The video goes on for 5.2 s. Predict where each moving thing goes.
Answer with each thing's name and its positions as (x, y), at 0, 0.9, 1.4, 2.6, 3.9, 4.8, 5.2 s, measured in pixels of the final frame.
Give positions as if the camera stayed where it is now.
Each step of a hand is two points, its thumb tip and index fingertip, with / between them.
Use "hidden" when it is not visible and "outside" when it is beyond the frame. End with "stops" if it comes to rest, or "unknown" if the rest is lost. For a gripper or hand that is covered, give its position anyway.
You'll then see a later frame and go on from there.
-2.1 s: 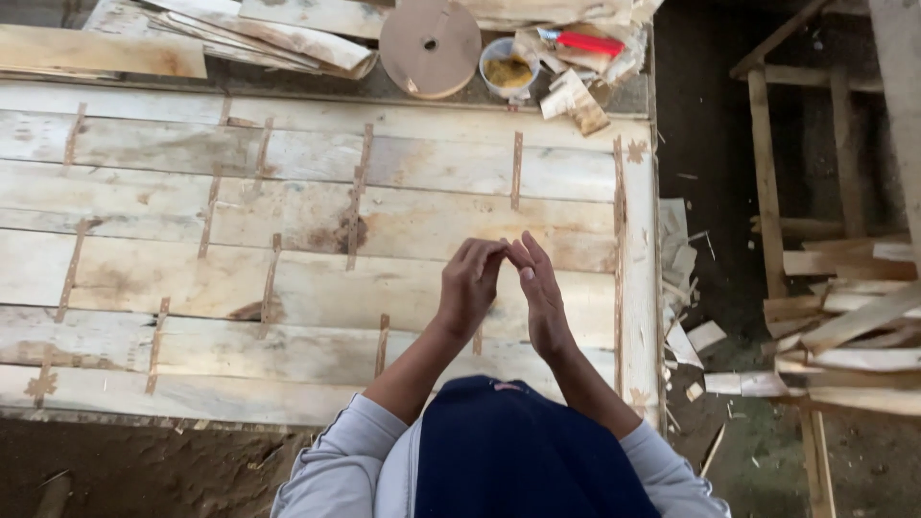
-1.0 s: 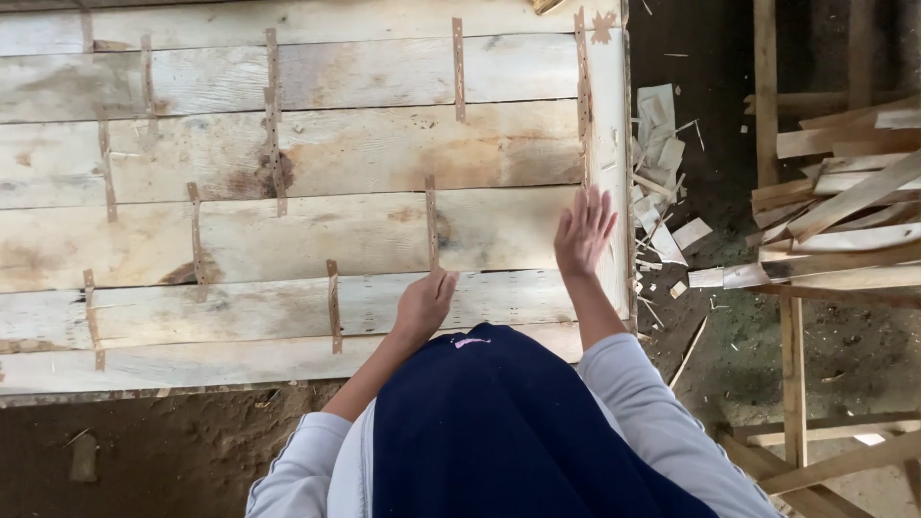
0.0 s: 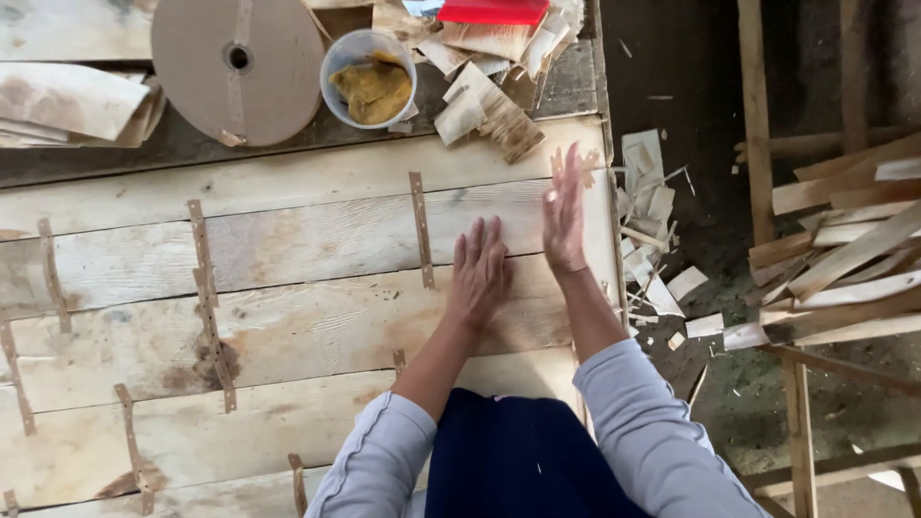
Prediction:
left hand: (509, 264)/(504, 252) (513, 263)/(507, 259) (517, 264)/(509, 248) (531, 327)/(511, 315) (545, 438)/(550, 414) (473, 496)/(462, 490) (407, 494)/(404, 489)
right hand: (550, 194)/(570, 144) (567, 89)/(601, 52) (562, 160)/(595, 131) (552, 311)/(570, 276) (583, 415)/(614, 401) (525, 484)/(522, 472) (472, 449)/(491, 426)

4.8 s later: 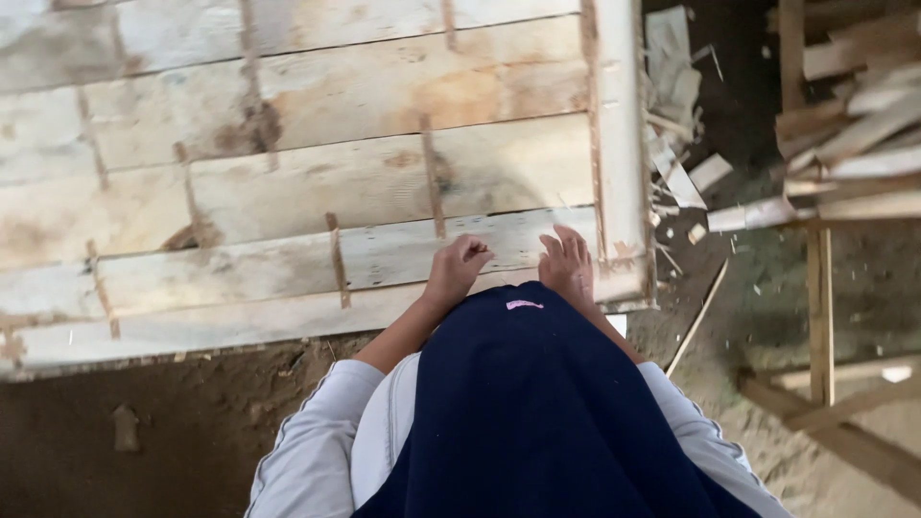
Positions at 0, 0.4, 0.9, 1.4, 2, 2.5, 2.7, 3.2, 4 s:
left hand: (494, 254)/(484, 251) (433, 255)/(431, 253) (311, 265)/(312, 253) (317, 270)/(318, 259) (293, 260)/(296, 250) (247, 270)/(244, 272) (233, 259)/(233, 255) (118, 209)/(112, 188) (98, 73)/(79, 35)
right hand: (543, 252)/(541, 237) (494, 220)/(513, 188) (377, 248)/(377, 218) (285, 197)/(277, 163) (287, 238)/(284, 204) (288, 241)/(286, 205) (294, 239)/(292, 205) (216, 157)/(213, 143) outside

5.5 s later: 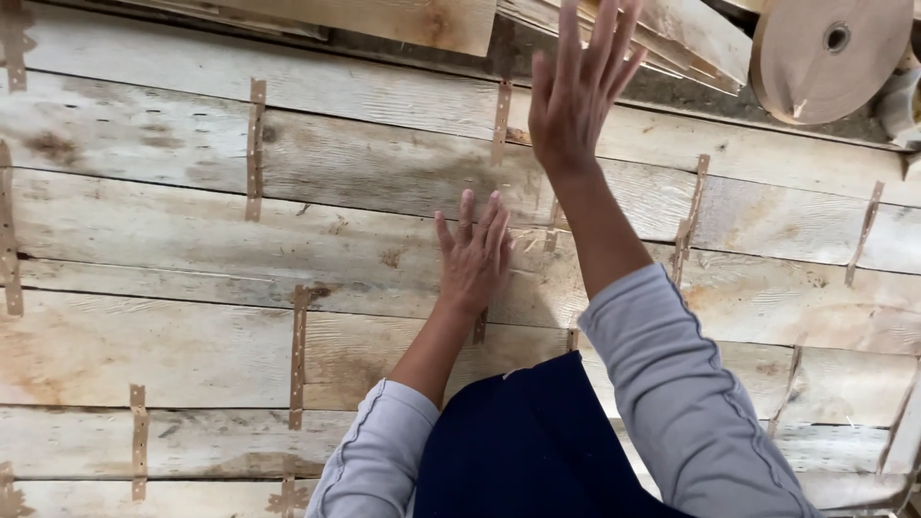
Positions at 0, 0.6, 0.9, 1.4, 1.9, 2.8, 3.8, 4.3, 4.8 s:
left hand: (512, 238)/(508, 205) (507, 247)/(507, 216) (455, 267)/(462, 241) (420, 413)/(417, 385) (409, 443)/(407, 416) (379, 309)/(365, 274) (361, 353)/(361, 326) (401, 463)/(382, 419) (401, 466)/(378, 417)
right hand: (546, 48)/(570, 2) (546, 155)/(564, 119) (573, 307)/(587, 281) (559, 324)/(581, 300) (498, 340)/(505, 311) (480, 177)/(513, 135) (493, 366)/(505, 340) (402, 373)/(411, 344) (389, 406)/(395, 377)

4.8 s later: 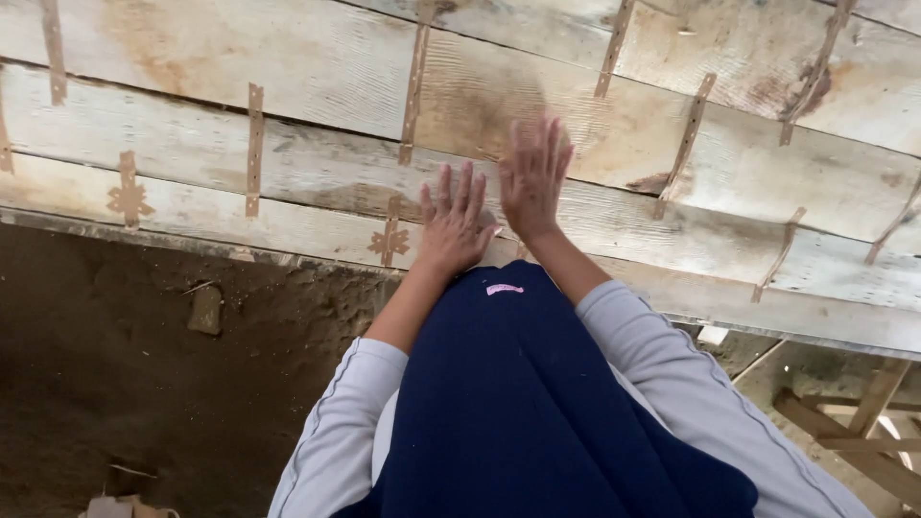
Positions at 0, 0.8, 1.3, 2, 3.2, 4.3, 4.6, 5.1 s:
left hand: (499, 232)/(483, 175) (492, 236)/(479, 179) (417, 239)/(418, 222) (216, 197)/(219, 195) (215, 136)/(195, 158) outside outside outside
right hand: (500, 158)/(514, 121) (508, 155)/(524, 117) (526, 190)/(533, 160) (364, 196)/(359, 165) (263, 137)/(250, 122) outside (53, 190)/(29, 168) (66, 209)/(47, 178)

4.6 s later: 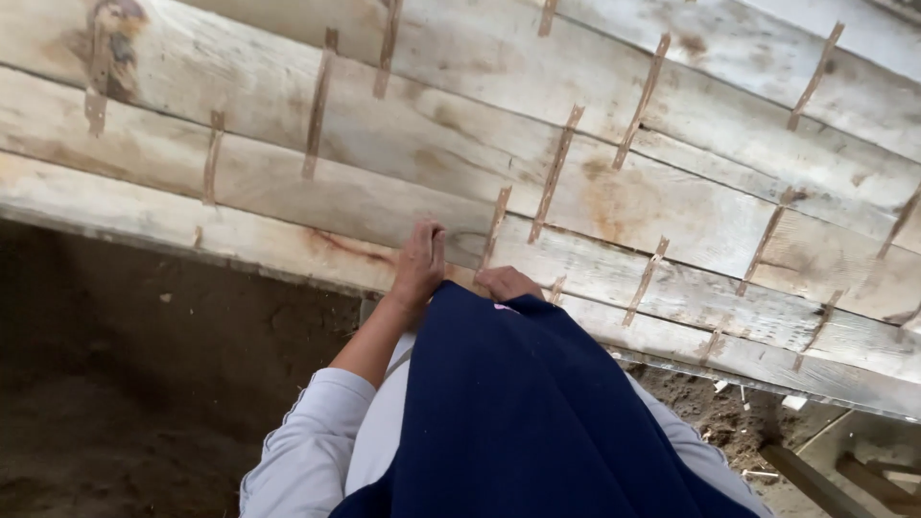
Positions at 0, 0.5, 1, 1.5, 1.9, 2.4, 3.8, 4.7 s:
left hand: (440, 230)/(443, 231) (491, 274)/(486, 274) (489, 274)/(478, 265) (475, 268)/(465, 267) (467, 269)/(462, 268) (459, 271)/(453, 272) (405, 253)/(400, 253) (240, 233)/(232, 247)
right hand: (489, 293)/(476, 276) (513, 312)/(502, 287) (501, 194)/(499, 169) (457, 183)/(455, 155) (456, 194)/(453, 162) (455, 224)/(452, 198) (419, 231)/(407, 218) (233, 205)/(211, 196)

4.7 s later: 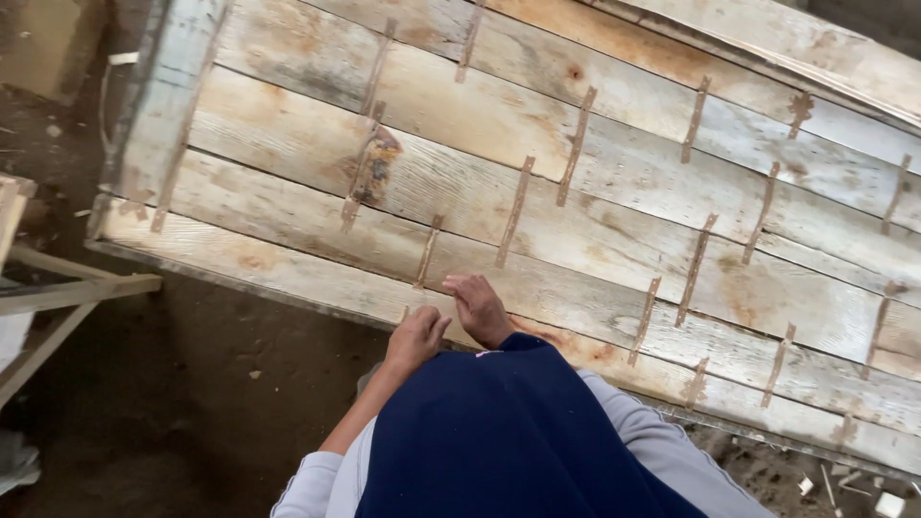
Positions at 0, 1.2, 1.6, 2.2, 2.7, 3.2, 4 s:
left hand: (451, 316)/(437, 327) (442, 85)/(449, 59) (446, 69)/(456, 48) (442, 63)/(449, 32) (444, 62)/(452, 28) (441, 58)/(447, 41) (401, 95)/(395, 60)
right hand: (454, 293)/(441, 285) (458, 69)/(461, 65) (458, 61)/(459, 57) outside outside outside (434, 78)/(452, 56)

